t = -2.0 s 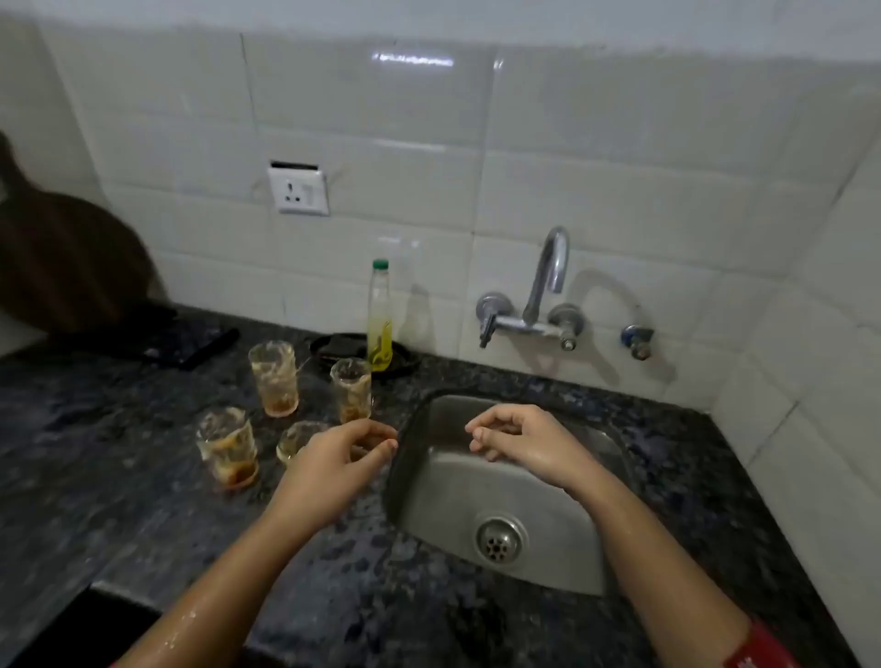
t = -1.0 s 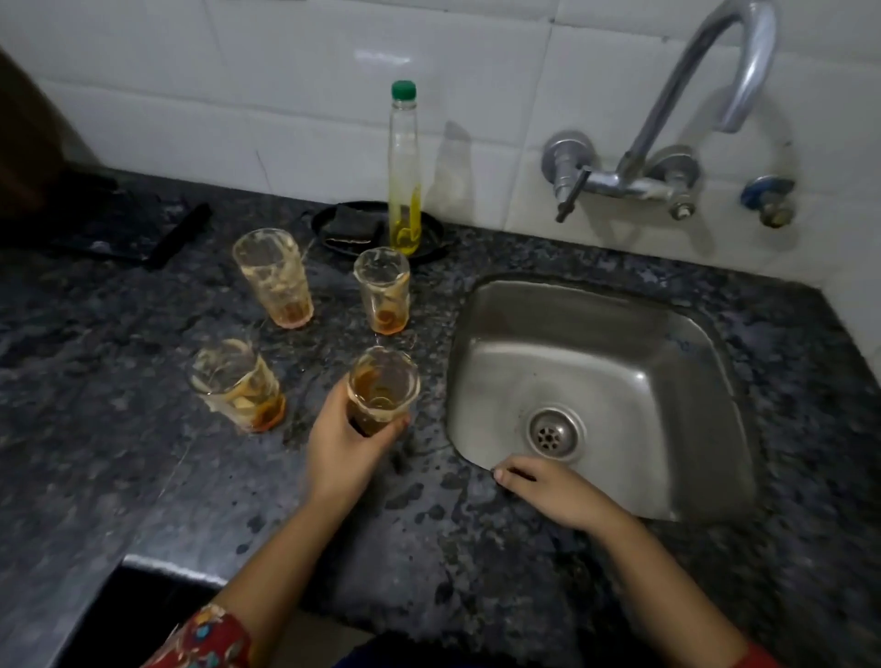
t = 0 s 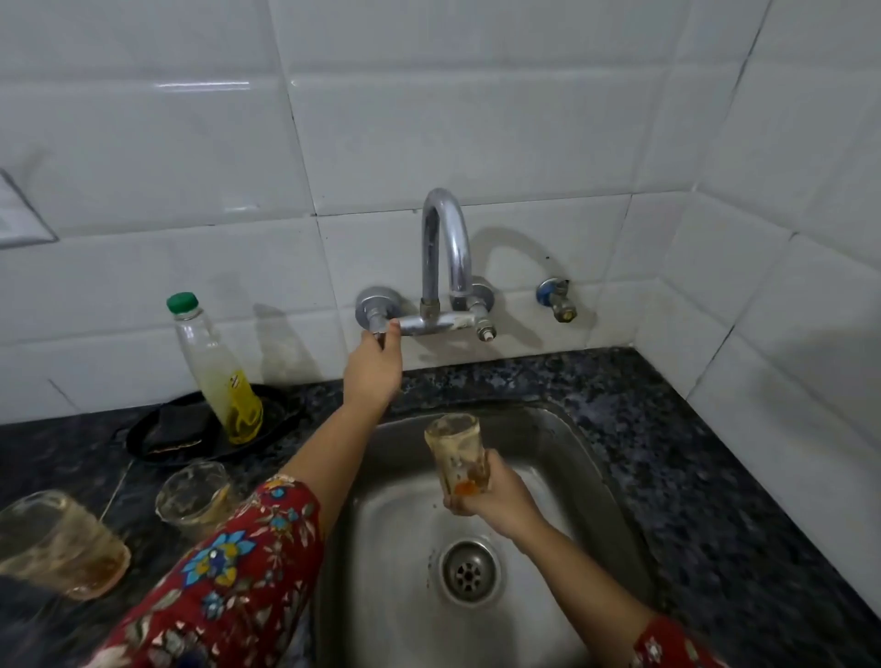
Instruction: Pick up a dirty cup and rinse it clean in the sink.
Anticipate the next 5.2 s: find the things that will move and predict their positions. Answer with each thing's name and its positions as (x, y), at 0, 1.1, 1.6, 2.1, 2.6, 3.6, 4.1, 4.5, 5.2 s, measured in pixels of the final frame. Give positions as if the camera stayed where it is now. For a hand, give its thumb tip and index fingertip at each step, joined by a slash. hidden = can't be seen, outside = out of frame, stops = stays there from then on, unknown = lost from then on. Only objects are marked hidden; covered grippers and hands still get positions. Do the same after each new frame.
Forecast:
clear drinking glass: (458, 459) (445, 444) (456, 445) (464, 440) (461, 439) (468, 449) (458, 463) (418, 529) (451, 449)
metal tap lever handle: (380, 335) (376, 353) stops
left hand: (394, 318)/(386, 336) (458, 478)/(450, 447) (456, 476)/(447, 434) (471, 452)/(465, 422) (469, 449)/(464, 432) (479, 449)/(474, 422) (462, 488)/(458, 443) (384, 493)/(398, 454) (468, 459)/(457, 422)
right hand: (439, 505)/(462, 465) (449, 445)/(478, 408) (478, 458)/(452, 456) (471, 459)/(461, 449) (469, 462)/(460, 470) (480, 466)/(482, 476) (468, 474)/(435, 480) (449, 521)/(433, 525) (460, 473)/(439, 474)

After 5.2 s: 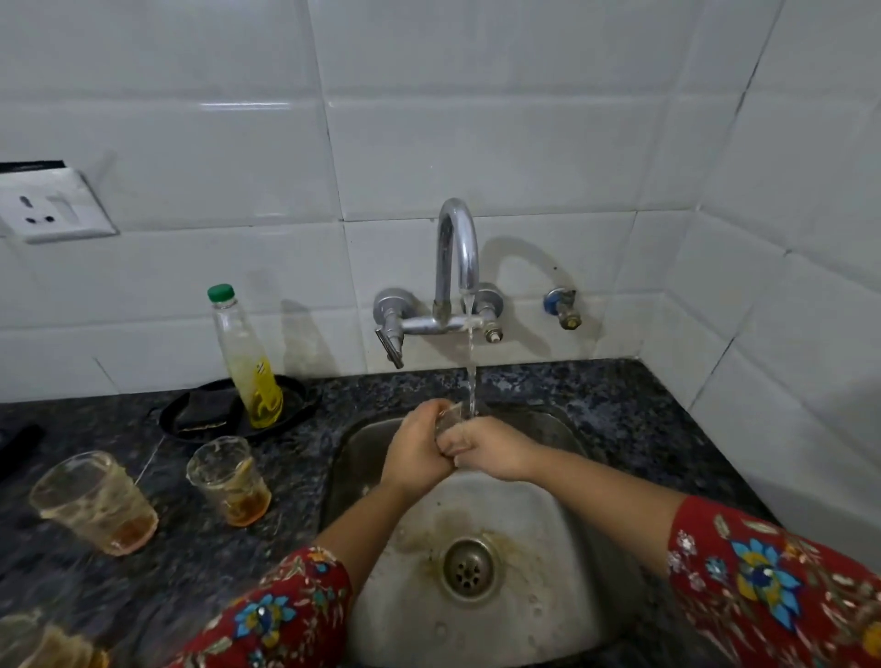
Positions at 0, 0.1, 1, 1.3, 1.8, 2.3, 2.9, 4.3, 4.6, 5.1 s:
clear drinking glass: (452, 427) (457, 433) (456, 429) (459, 452) (442, 478) (461, 458) (455, 450) (456, 417) (449, 433) (452, 423)
left hand: (469, 449)/(461, 415) (475, 457)/(472, 425) (479, 454)/(476, 421) (444, 469)/(454, 433) (419, 486)/(427, 445) (493, 466)/(480, 442) (480, 463)/(486, 433) (477, 444)/(455, 417) (476, 443)/(463, 426) (482, 437)/(468, 402)
right hand: (461, 461)/(442, 461) (476, 445)/(464, 448) (478, 448)/(468, 460) (450, 480)/(436, 463) (468, 470)/(445, 477) (472, 407)/(470, 432) (478, 416)/(474, 414) (455, 379)/(451, 407) (456, 385)/(454, 414) (457, 378)/(451, 408)

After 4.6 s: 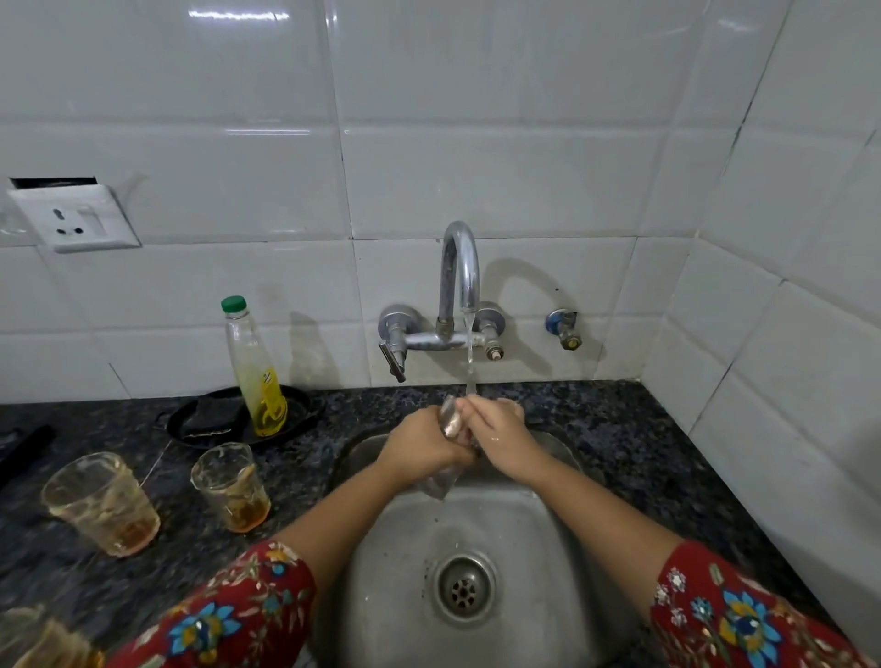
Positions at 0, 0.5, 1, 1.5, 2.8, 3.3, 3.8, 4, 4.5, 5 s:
clear drinking glass: (447, 448) (450, 437) (457, 444) (421, 526) (459, 419) (467, 426) (468, 443) (450, 432) (464, 424) (482, 457)
left hand: (474, 458)/(462, 441) (480, 452)/(467, 417) (488, 454)/(479, 406) (468, 492)/(461, 497) (479, 402)/(482, 405) (474, 393)/(485, 395) (471, 392)/(473, 398) (412, 412)/(446, 429) (446, 387)/(460, 408) (501, 425)/(486, 418)
right hand: (455, 400)/(453, 428) (457, 393)/(449, 423) (468, 392)/(465, 426) (463, 463)/(449, 472) (455, 456)/(450, 456) (461, 461)/(452, 457) (460, 473)/(451, 460) (440, 428)/(471, 413) (450, 452)/(487, 416) (456, 485)/(470, 451)

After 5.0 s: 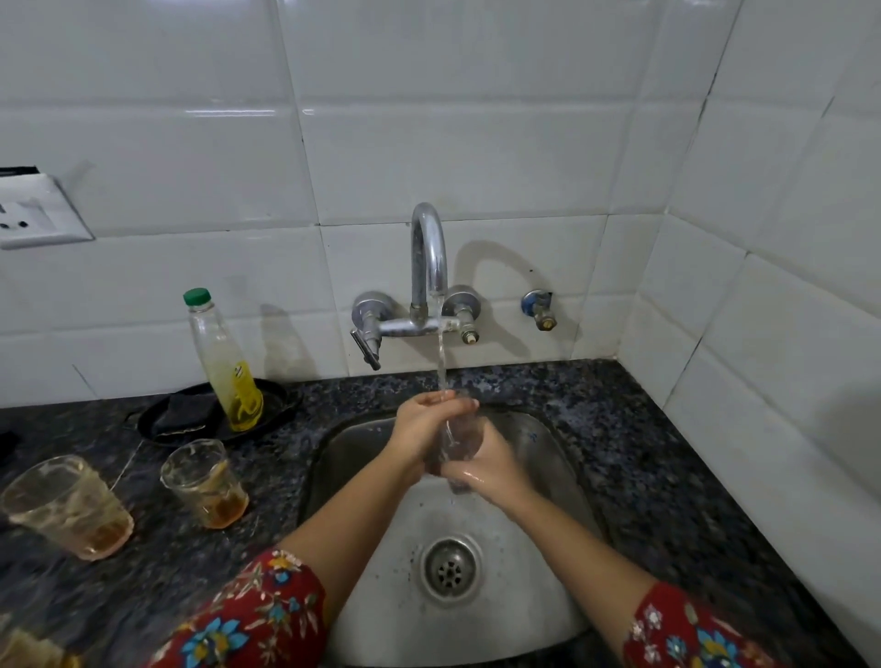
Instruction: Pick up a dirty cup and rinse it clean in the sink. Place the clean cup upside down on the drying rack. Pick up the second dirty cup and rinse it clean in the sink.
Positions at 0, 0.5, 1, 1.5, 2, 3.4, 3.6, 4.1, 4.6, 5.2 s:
clear drinking glass: (458, 441) (428, 450) (448, 442) (461, 446) (472, 430) outside outside outside stops
clear drinking glass: (30, 652) (30, 652) (30, 652) (30, 652) (30, 652) (30, 652) (30, 652) (30, 652) (30, 652) outside
left hand: (476, 408)/(462, 402) (379, 358)/(342, 340) (402, 355)/(361, 321) (418, 419)/(429, 412) (448, 454)/(451, 457) outside outside outside outside outside
right hand: (432, 470)/(447, 435) (404, 487)/(416, 440) (426, 470)/(449, 432) (456, 460)/(478, 419) (443, 454)/(470, 391) outside outside outside outside outside

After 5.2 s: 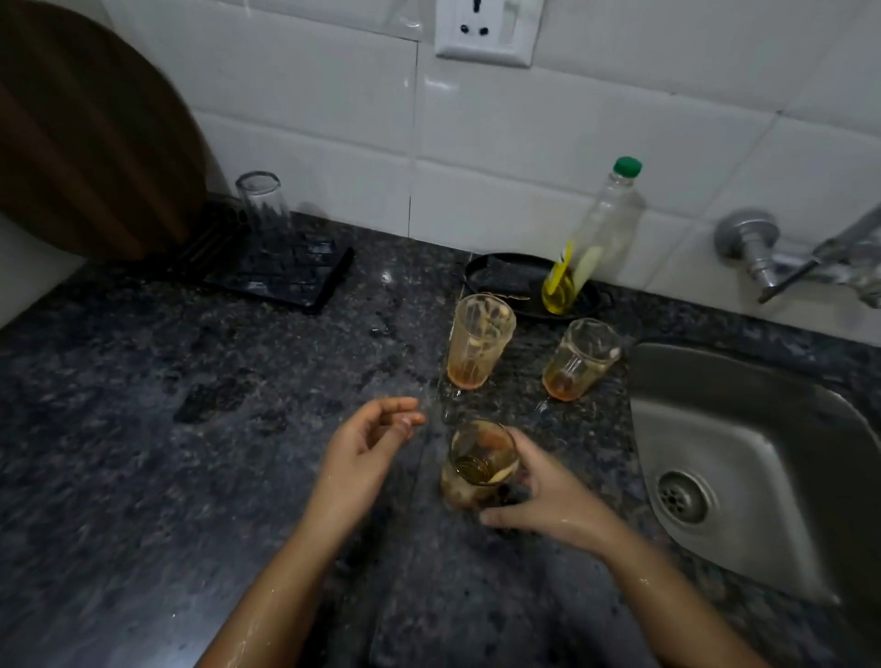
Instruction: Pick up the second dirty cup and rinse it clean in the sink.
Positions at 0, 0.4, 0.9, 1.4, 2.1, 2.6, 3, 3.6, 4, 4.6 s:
clear drinking glass: (479, 466) (542, 448) (808, 475) (870, 414) (819, 393) (780, 389) (801, 382) (811, 384) (815, 382) (783, 416)
metal tap lever handle: (785, 280) (785, 280) (785, 280) (806, 271) (812, 281) stops
left hand: (407, 416)/(419, 402) (445, 423)/(458, 408) (750, 421)/(769, 410) (867, 270)/(784, 275) (812, 408)/(778, 348) (804, 415)/(822, 385) (866, 413)/(868, 383) (862, 412)/outside (864, 413)/(871, 380) (776, 422)/(785, 384)
right hand: (478, 518)/(473, 436) (527, 461)/(529, 435) (835, 475)/(792, 456) (874, 433)/outside (828, 412)/(856, 360) (850, 411)/(814, 406) (839, 407)/(822, 406) (868, 399)/(843, 397) (859, 416)/(843, 413) (820, 448)/(805, 416)

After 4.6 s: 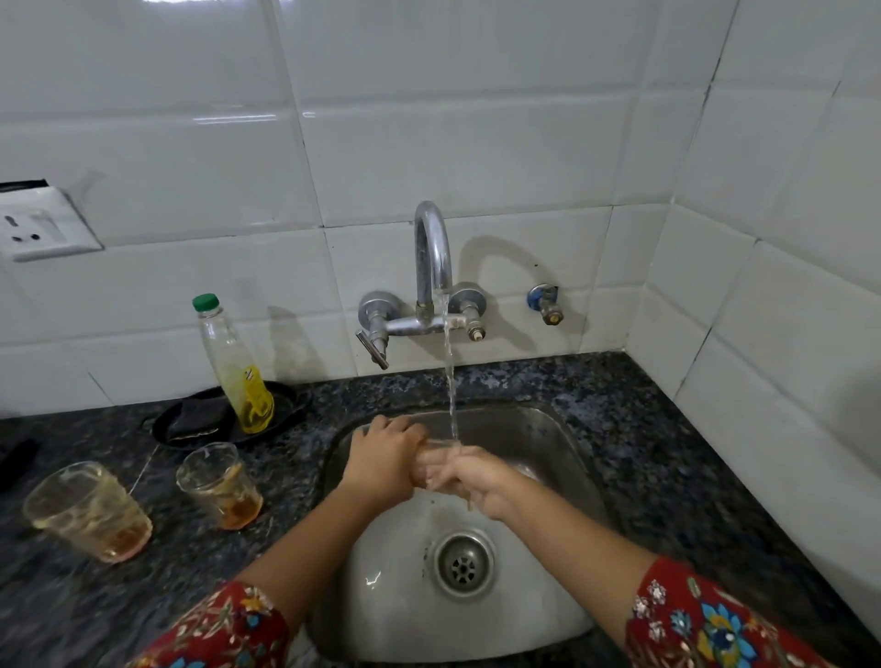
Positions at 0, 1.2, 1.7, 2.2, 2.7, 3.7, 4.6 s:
clear drinking glass: (434, 463) (441, 437) (447, 421) (438, 449) (413, 462) (442, 436) (434, 434)
left hand: (418, 474)/(423, 433) (461, 452)/(458, 426) (468, 432)/(460, 410) (426, 469)/(429, 431) (421, 499)/(416, 464) (469, 452)/(469, 431) (462, 434)/(456, 416)
right hand: (430, 491)/(411, 464) (446, 461)/(461, 467) (435, 441)/(443, 439) (439, 426)/(424, 444) (457, 440)/(439, 451) (449, 394)/(445, 418) (444, 385)/(439, 411)

